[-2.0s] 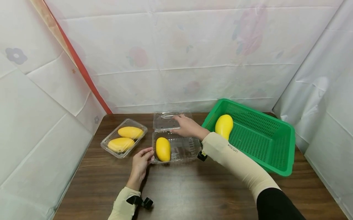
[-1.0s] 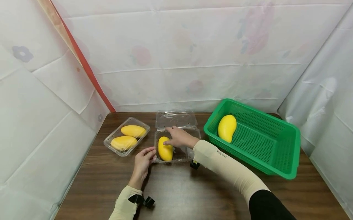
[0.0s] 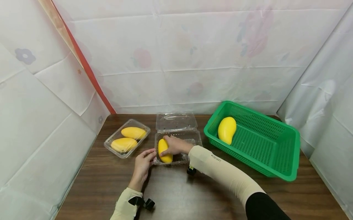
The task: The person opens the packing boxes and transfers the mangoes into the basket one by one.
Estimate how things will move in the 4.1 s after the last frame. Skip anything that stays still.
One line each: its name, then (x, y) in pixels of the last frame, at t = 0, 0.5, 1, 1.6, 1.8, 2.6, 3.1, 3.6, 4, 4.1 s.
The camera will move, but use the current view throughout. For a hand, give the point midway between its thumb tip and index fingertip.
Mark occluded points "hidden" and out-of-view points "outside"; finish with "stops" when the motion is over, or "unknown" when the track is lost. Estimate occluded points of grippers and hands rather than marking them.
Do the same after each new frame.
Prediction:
small yellow mango: (164, 151) (164, 151) (165, 151) (165, 152) (165, 151) (167, 151) (169, 149) (169, 144) (169, 139) hidden
right hand: (156, 147) (155, 149) (156, 148) (157, 149) (157, 149) (159, 148) (161, 145) (161, 141) (162, 135) unknown

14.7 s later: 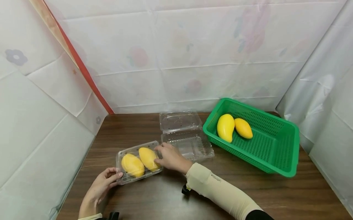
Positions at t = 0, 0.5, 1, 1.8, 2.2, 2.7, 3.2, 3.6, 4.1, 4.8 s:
clear plastic box with two mangoes: (140, 162) (142, 163) (135, 164) (133, 159) (135, 156) stops
left hand: (115, 172) (119, 169) (112, 171) (108, 165) (110, 165) (107, 165) (110, 170) (123, 171) (137, 167) (144, 164)

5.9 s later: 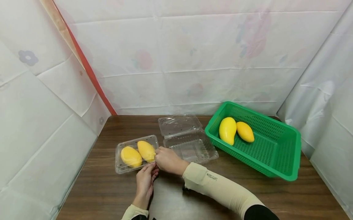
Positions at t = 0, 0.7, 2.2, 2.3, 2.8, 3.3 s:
left hand: (150, 163) (152, 166) (118, 165) (116, 164) (116, 158) (117, 161)
right hand: (154, 162) (153, 148) (153, 149) (153, 149) (152, 148) (152, 132)

